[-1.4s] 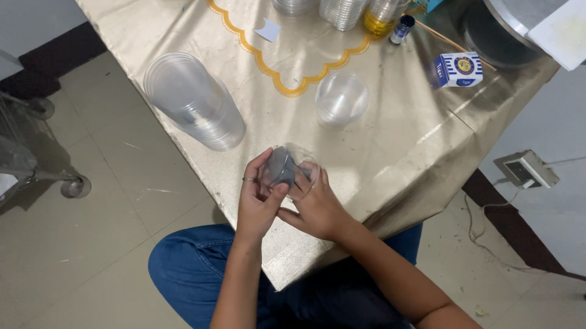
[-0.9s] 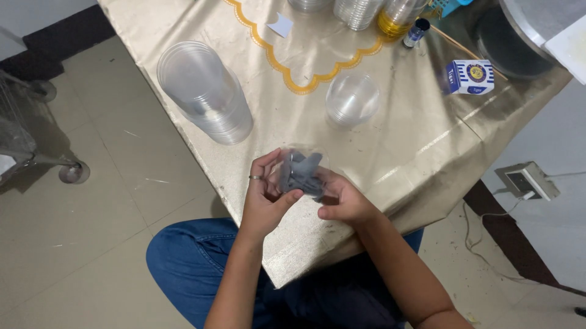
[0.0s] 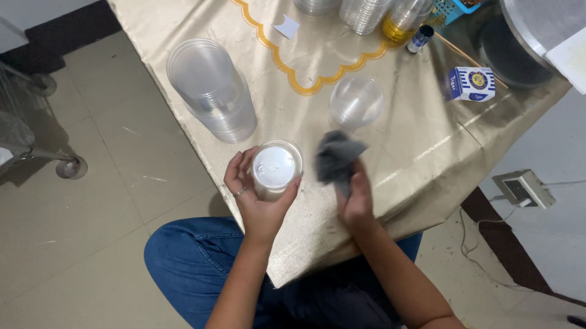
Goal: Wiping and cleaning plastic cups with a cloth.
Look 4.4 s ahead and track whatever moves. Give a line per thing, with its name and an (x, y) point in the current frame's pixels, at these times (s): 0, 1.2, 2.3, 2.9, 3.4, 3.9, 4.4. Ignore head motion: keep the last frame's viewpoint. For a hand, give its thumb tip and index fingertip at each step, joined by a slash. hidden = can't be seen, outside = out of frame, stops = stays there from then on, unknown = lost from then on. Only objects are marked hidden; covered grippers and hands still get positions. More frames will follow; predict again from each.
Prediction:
gray cloth: (337, 159) (328, 164) (320, 174) (324, 196) (368, 168) (372, 133) (366, 136)
clear plastic cup: (276, 168) (307, 185) (290, 179) (294, 176) (372, 138) (379, 95) (369, 102)
left hand: (300, 183)/(247, 154) (325, 215)/(292, 155) (291, 193)/(242, 154) (310, 192)/(235, 166) (293, 192)/(250, 157) (299, 191)/(287, 156) (300, 193)/(292, 158)
right hand: (358, 173)/(342, 151) (324, 206)/(331, 152) (298, 213)/(308, 162) (303, 204)/(312, 154) (342, 161)/(385, 120) (365, 113)/(397, 85) (356, 121)/(394, 87)

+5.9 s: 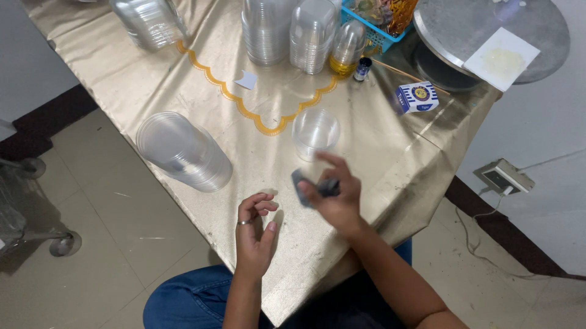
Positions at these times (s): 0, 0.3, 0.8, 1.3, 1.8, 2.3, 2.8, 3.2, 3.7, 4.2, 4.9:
gray cloth: (311, 187) (284, 249) (284, 251) (285, 253) (285, 253) (285, 252) (274, 251) (270, 254) (270, 252) (225, 213) (223, 211)
left hand: (277, 223)/(265, 195) (275, 221)/(263, 196) (276, 221)/(269, 197) (276, 221)/(272, 200) (276, 220)/(274, 202) (274, 217)/(275, 205) (201, 190)/(153, 188) (193, 144)/(100, 122) (191, 150)/(111, 123) (207, 151)/(138, 126) (200, 140)/(142, 127)
right hand: (303, 181)/(321, 154) (272, 237)/(267, 225) (275, 237)/(268, 230) (274, 238)/(275, 233) (274, 238)/(275, 232) (273, 235)/(273, 233) (269, 234)/(261, 232) (264, 235)/(256, 236) (263, 235)/(255, 230) (216, 207)/(215, 159) (219, 205)/(211, 164)

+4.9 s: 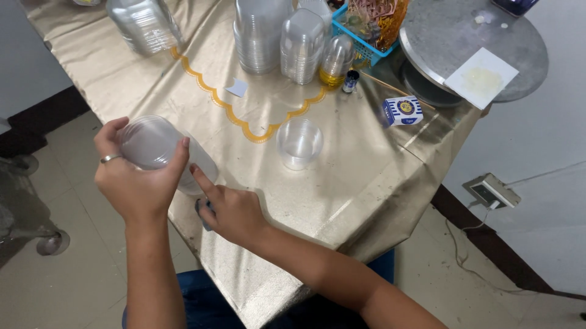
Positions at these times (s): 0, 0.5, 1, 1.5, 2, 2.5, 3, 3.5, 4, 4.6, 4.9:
gray cloth: (205, 212) (204, 213) (211, 199) (268, 202) (268, 221) (262, 233) (258, 235) (255, 242) (265, 227) (277, 219) (257, 217)
clear plastic cup: (152, 146) (83, 157) (206, 233) (242, 203) (258, 211) (261, 214) (260, 216) (258, 221) (263, 209) (280, 206) (263, 212)
left hand: (184, 142)/(127, 127) (137, 156)/(46, 139) (189, 257)/(167, 224) (241, 210)/(214, 186) (262, 220)/(237, 191) (257, 222)/(245, 193) (257, 221)/(248, 197) (256, 224)/(244, 193) (271, 236)/(224, 186) (264, 221)/(253, 200) (249, 232)/(254, 198)
right hand: (201, 206)/(195, 166) (202, 204)/(195, 163) (205, 187)/(216, 153) (287, 188)/(277, 182) (283, 205)/(268, 200) (276, 252)/(260, 235) (268, 260)/(256, 229) (256, 277)/(247, 244) (300, 227)/(263, 215) (312, 222)/(269, 199) (276, 257)/(261, 211)

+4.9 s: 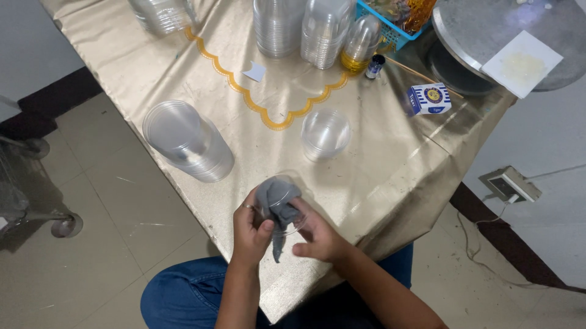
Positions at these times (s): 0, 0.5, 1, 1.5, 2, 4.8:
gray cloth: (278, 207) (257, 214) (270, 219) (285, 217) (264, 225) (296, 204)
clear plastic cup: (282, 201) (265, 203) (265, 203) (276, 195) (265, 211) (278, 195)
left hand: (271, 222)/(273, 187) (271, 215)/(236, 179) (264, 224)/(236, 174) (259, 214)/(234, 182) (251, 227)/(245, 198) unknown
right hand: (299, 249)/(281, 200) (265, 270)/(253, 215) (322, 243)/(262, 204) (325, 227)/(272, 196) (289, 263)/(258, 216) (304, 185)/(291, 184)

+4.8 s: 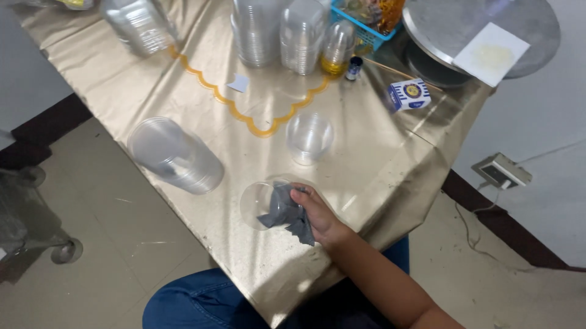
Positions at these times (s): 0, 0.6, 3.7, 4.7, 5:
gray cloth: (287, 211) (282, 207) (349, 248) (382, 233) (407, 246)
clear plastic cup: (268, 204) (274, 199) (344, 235) (406, 222) (405, 230)
right hand: (293, 193)/(280, 193) (294, 198)/(277, 190) (376, 229)/(353, 238) (444, 248)/(377, 225) (478, 260)/(390, 222)

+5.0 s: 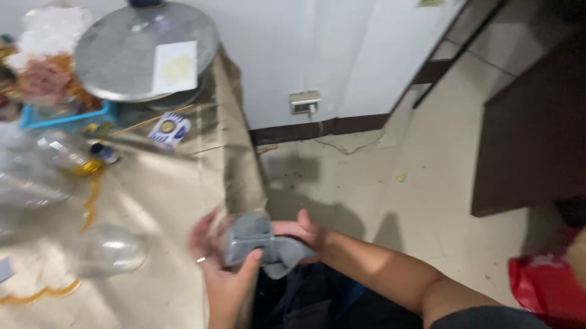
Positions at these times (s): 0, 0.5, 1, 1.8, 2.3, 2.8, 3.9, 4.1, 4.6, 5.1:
gray cloth: (264, 245) (267, 229) (241, 232) (234, 248) (225, 254) (190, 313) outside outside (162, 328) outside
clear plastic cup: (247, 239) (252, 217) (237, 224) (219, 239) (218, 243) (177, 300) outside outside (138, 325) outside
left hand: (259, 251)/(204, 219) (246, 239)/(213, 210) (252, 241)/(214, 205) (218, 262)/(167, 221) (214, 263)/(179, 220) (182, 308)/(147, 288) outside outside outside outside/(111, 328)
right hand: (306, 208)/(244, 235) (307, 199)/(251, 213) (250, 275)/(232, 224) (268, 225)/(229, 241) (246, 303)/(212, 241) (229, 311)/(182, 305) outside outside outside/(151, 318) outside

